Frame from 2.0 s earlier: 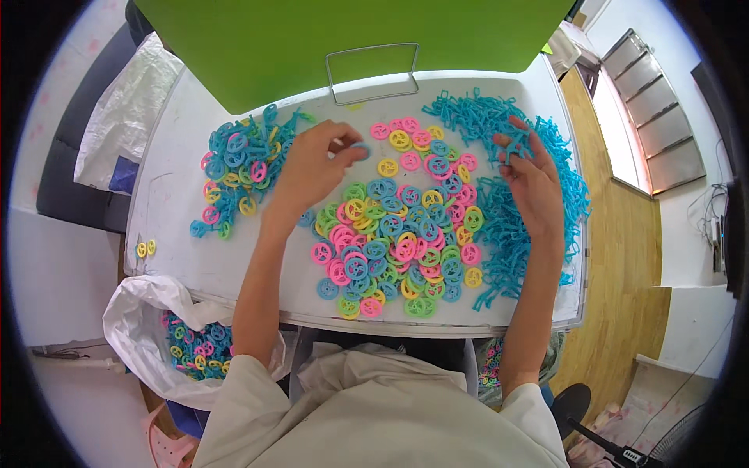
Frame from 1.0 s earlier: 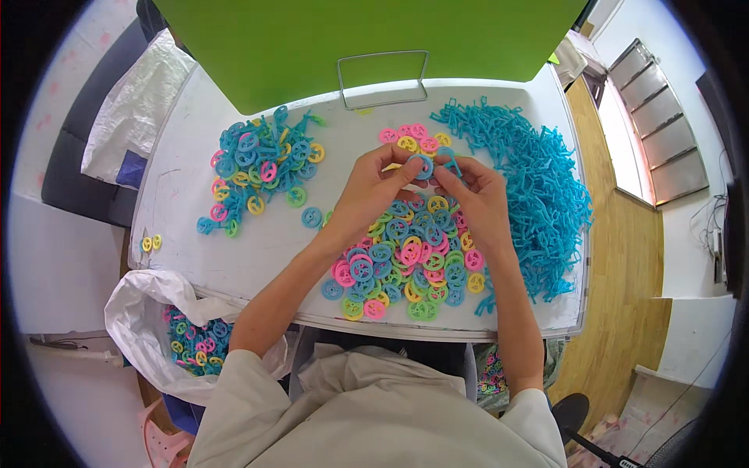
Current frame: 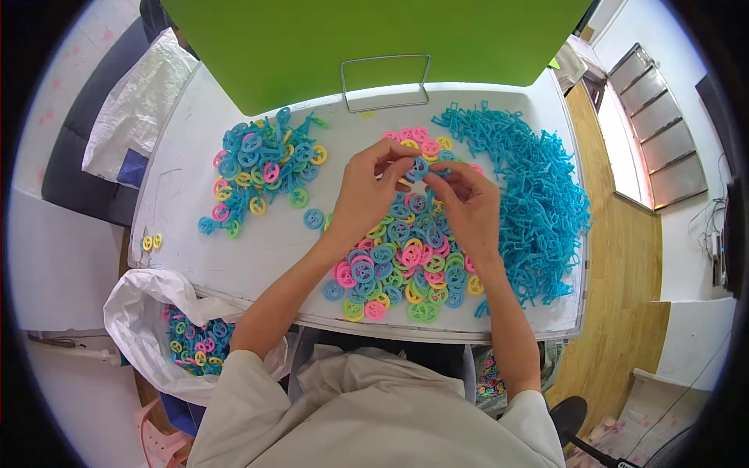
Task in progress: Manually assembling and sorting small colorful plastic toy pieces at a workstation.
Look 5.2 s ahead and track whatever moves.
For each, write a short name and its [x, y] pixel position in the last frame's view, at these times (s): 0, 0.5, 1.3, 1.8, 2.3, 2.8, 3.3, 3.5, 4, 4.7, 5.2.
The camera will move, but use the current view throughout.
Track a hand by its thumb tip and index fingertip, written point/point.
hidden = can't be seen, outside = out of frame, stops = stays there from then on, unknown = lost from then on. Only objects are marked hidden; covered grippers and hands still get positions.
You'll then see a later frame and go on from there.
blue plastic wheel: [417, 168] [422, 169] hidden hidden hidden [459, 179] [456, 185] [459, 185] [458, 188] [462, 190] hidden
teal plastic toy frame: [439, 172] [444, 170] [439, 162] [431, 178] [437, 177] [442, 166] [438, 171] [440, 172] [438, 165] [434, 181] [259, 92]
blue plastic wheel: [314, 219] [314, 219] [340, 192] [358, 175] [411, 173] [419, 171] [418, 173] [420, 176] [416, 167] [412, 176] hidden
left hand: [410, 163]/[414, 157] [415, 166]/[420, 157] [313, 210]/[319, 189] [357, 174]/[355, 168] [410, 169]/[409, 173] [412, 168]/[414, 158] [409, 165]/[417, 158] [412, 169]/[419, 160] [419, 179]/[424, 161] [406, 179]/[417, 164] [259, 110]/[256, 91]
right hand: [430, 182]/[432, 169] [434, 175]/[432, 170] [442, 172]/[438, 159] [423, 188]/[426, 175] [435, 187]/[434, 175] [432, 178]/[442, 157] [429, 186]/[432, 161] [430, 184]/[433, 165] [433, 183]/[444, 174] [440, 189]/[442, 174] [516, 172]/[518, 157]

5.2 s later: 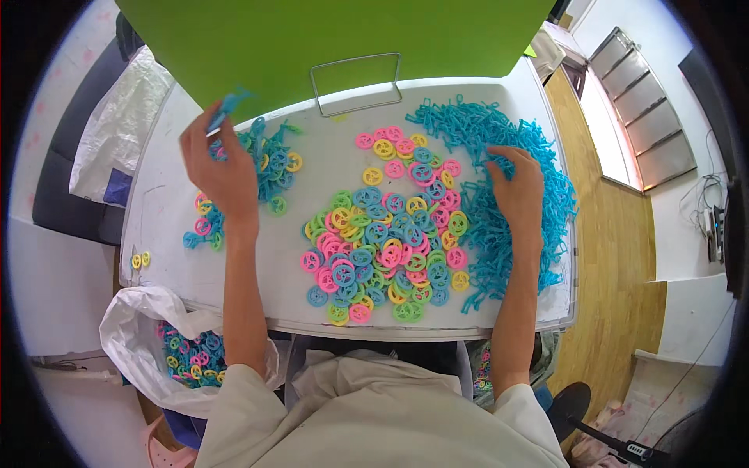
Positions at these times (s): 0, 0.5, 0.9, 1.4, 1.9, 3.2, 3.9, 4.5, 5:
yellow plastic wheel: [372, 177] [372, 177] [376, 184] [387, 166] [392, 171] [382, 177] [389, 171] [395, 180] [450, 170]
teal plastic toy frame: hidden hidden hidden [418, 172] [424, 177] [414, 178] [413, 173] [402, 197] [439, 159]
left hand: [231, 122]/[228, 105] [305, 157]/[325, 132] [373, 186]/[370, 169] [385, 163]/[389, 163] [392, 173]/[396, 167] [381, 176]/[383, 170] [384, 171]/[386, 162] [387, 178]/[394, 170] [384, 147]/[380, 136]
right hand: [496, 164]/[496, 149] [477, 186]/[477, 172] [479, 177]/[483, 171] [426, 176]/[426, 163] [405, 181]/[413, 160] [397, 189]/[407, 157] [399, 182]/[399, 174] [406, 190]/[401, 163] [427, 168]/[427, 159]

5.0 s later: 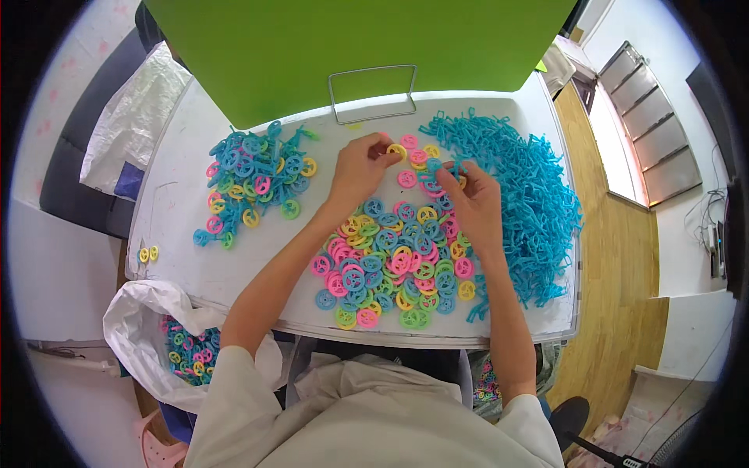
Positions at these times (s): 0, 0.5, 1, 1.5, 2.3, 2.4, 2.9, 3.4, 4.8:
yellow plastic wheel: [461, 181] [456, 186] [451, 191] [446, 196] hidden hidden hidden hidden hidden
teal plastic toy frame: [451, 171] [434, 183] [429, 189] [432, 182] [436, 187] [431, 189] hidden hidden hidden
yellow plastic wheel: [397, 152] [400, 175] [398, 185] [406, 177] [413, 181] [404, 181] hidden hidden hidden
left hand: [397, 156]/[393, 145] [397, 170]/[407, 175] [392, 184]/[400, 178] [401, 176]/[410, 164] [403, 184]/[412, 172] [400, 176]/[410, 168] [298, 159]/[310, 144] [391, 163]/[396, 151] [288, 220]/[314, 192]
right hand: [439, 178]/[439, 170] [426, 192]/[429, 182] [422, 199]/[426, 192] [421, 187]/[429, 165] [415, 195]/[425, 175] [418, 196]/[425, 174] [451, 171]/[451, 161] [478, 161]/[475, 154] [473, 161]/[473, 142]

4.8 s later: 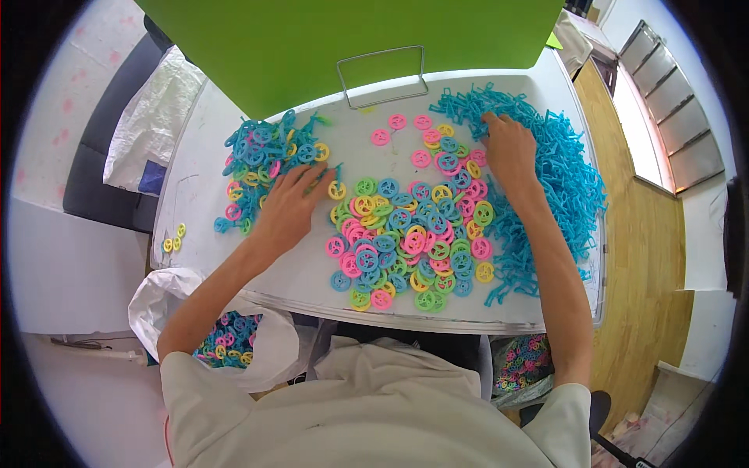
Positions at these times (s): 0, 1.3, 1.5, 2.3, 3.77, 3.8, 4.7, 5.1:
green plastic wheel: hidden [415, 129] [421, 146] [419, 160] [419, 152] [416, 149] hidden hidden
teal plastic toy frame: hidden [463, 159] [448, 166] [446, 161] [443, 151] [440, 148] [464, 167] [455, 166]
left hand: [305, 204]/[330, 175] [414, 132]/[416, 129] [418, 143]/[422, 141] [416, 157]/[418, 154] [420, 152]/[422, 147] [420, 151]/[420, 147] [392, 214]/[395, 194] [406, 152]/[408, 154]
right hand: [492, 140]/[490, 120] [443, 160]/[448, 145] [442, 171]/[444, 153] [437, 174]/[434, 160] [441, 161]/[448, 138] [442, 159]/[451, 135] [440, 156]/[444, 161] [441, 162]/[444, 154]

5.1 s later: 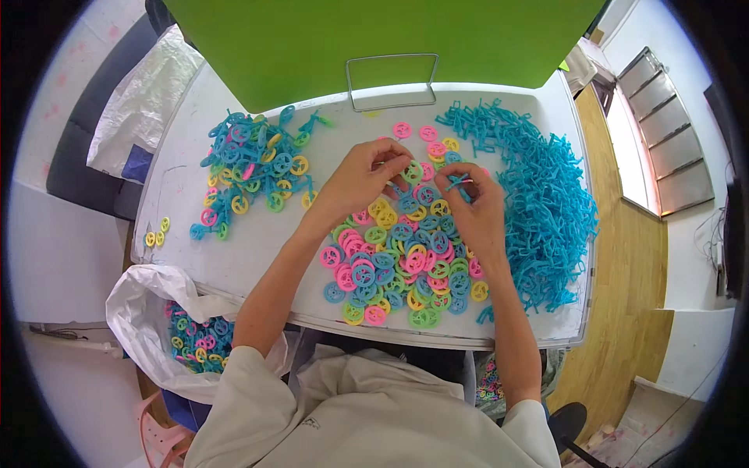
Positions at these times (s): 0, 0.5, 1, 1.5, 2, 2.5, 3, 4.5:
green plastic wheel: [412, 172] [417, 170] [420, 177] [421, 181] [432, 170] [432, 168] hidden hidden
green plastic wheel: [377, 162] [377, 162] [377, 162] [377, 162] [377, 162] [377, 162] [377, 162] [421, 167]
teal plastic toy frame: hidden hidden hidden hidden hidden hidden [492, 150] [458, 183]
left hand: [409, 165]/[409, 166] [422, 165]/[425, 166] [419, 174]/[422, 173] [422, 179]/[422, 174] [423, 167]/[430, 159] [422, 165]/[425, 158] [304, 122]/[311, 117] [421, 162]/[424, 164]
right hand: [443, 179]/[446, 170] [431, 188]/[432, 175] [432, 194]/[437, 173] [433, 197]/[433, 174] [442, 178]/[441, 171] [447, 177]/[448, 169] [497, 155]/[491, 135] [447, 189]/[444, 173]

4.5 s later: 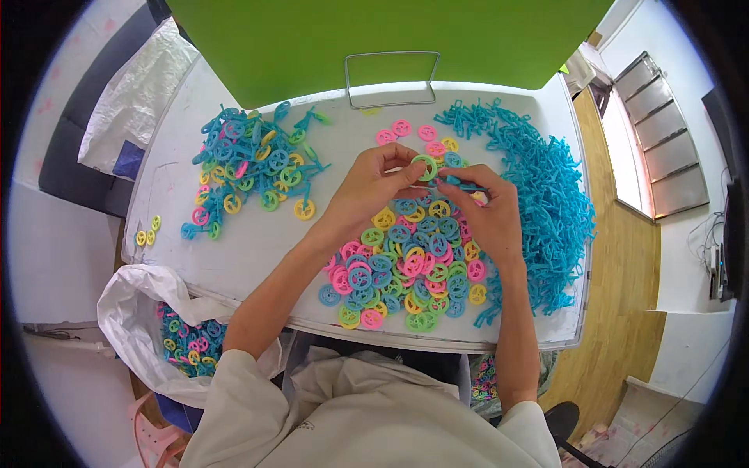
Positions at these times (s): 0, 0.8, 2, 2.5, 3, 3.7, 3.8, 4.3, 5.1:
green plastic wheel: [424, 167] [422, 178] [434, 169] [482, 186] hidden hidden hidden hidden hidden
teal plastic toy frame: [460, 185] [450, 182] [463, 171] [483, 161] [502, 175] [480, 171] [473, 174] [455, 177] [449, 182]
green plastic wheel: hidden hidden hidden hidden hidden [431, 166] [429, 168] [427, 170] [420, 179]
left hand: [423, 162]/[426, 164] [412, 178]/[422, 171] [425, 168]/[429, 161] [431, 162]/[436, 143] [428, 171]/[444, 157] [424, 167]/[440, 147] [421, 169]/[431, 151] [422, 168]/[428, 160] [417, 177]/[417, 176]
right hand: [448, 190]/[446, 174] [443, 194]/[445, 178] [449, 180]/[464, 157] [497, 156]/[483, 144] [486, 161]/[481, 156] [461, 173]/[461, 168] [457, 174]/[459, 169] [447, 183]/[447, 160] [439, 187]/[436, 176]

